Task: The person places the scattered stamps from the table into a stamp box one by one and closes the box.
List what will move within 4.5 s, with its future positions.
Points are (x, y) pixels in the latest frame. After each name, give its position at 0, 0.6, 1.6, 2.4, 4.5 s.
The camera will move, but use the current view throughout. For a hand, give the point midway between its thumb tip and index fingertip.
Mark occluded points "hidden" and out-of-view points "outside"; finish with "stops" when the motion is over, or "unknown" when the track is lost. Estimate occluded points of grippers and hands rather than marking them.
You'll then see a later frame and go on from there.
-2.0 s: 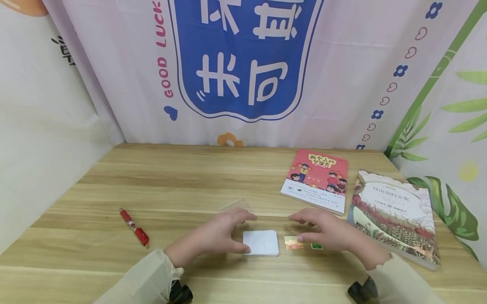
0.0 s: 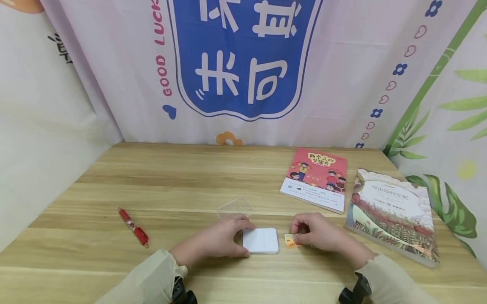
orange and yellow stamp: (291, 241) (284, 232) (261, 239) (254, 241) (253, 241)
right hand: (287, 236) (280, 228) (257, 232) (250, 231) (292, 223)

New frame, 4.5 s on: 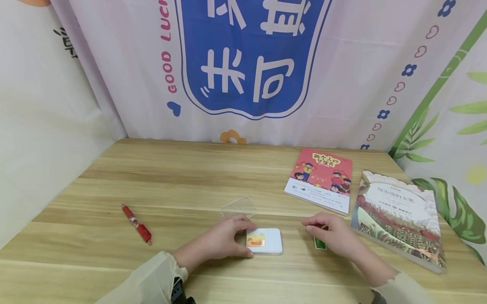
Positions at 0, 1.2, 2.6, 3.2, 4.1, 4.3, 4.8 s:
green stamp: (320, 243) (320, 242) (309, 238) (296, 237) (278, 238) stops
right hand: (296, 224) (310, 236) (301, 231) (287, 232) (270, 233) (268, 234) (266, 235)

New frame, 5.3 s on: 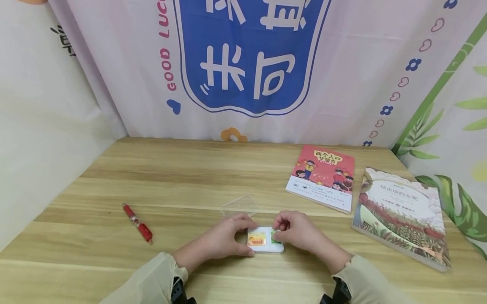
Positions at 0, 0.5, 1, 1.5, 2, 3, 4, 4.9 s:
clear plastic box lid: (240, 207) (240, 207) (240, 207) (240, 207) (240, 209) (245, 210) (264, 224) (265, 237)
left hand: (251, 239) (251, 238) (237, 212) (229, 207) (229, 210) (235, 213) (249, 222) (251, 237)
right hand: (266, 232) (266, 226) (258, 205) (246, 201) (240, 204) (248, 207) (266, 221) (268, 238)

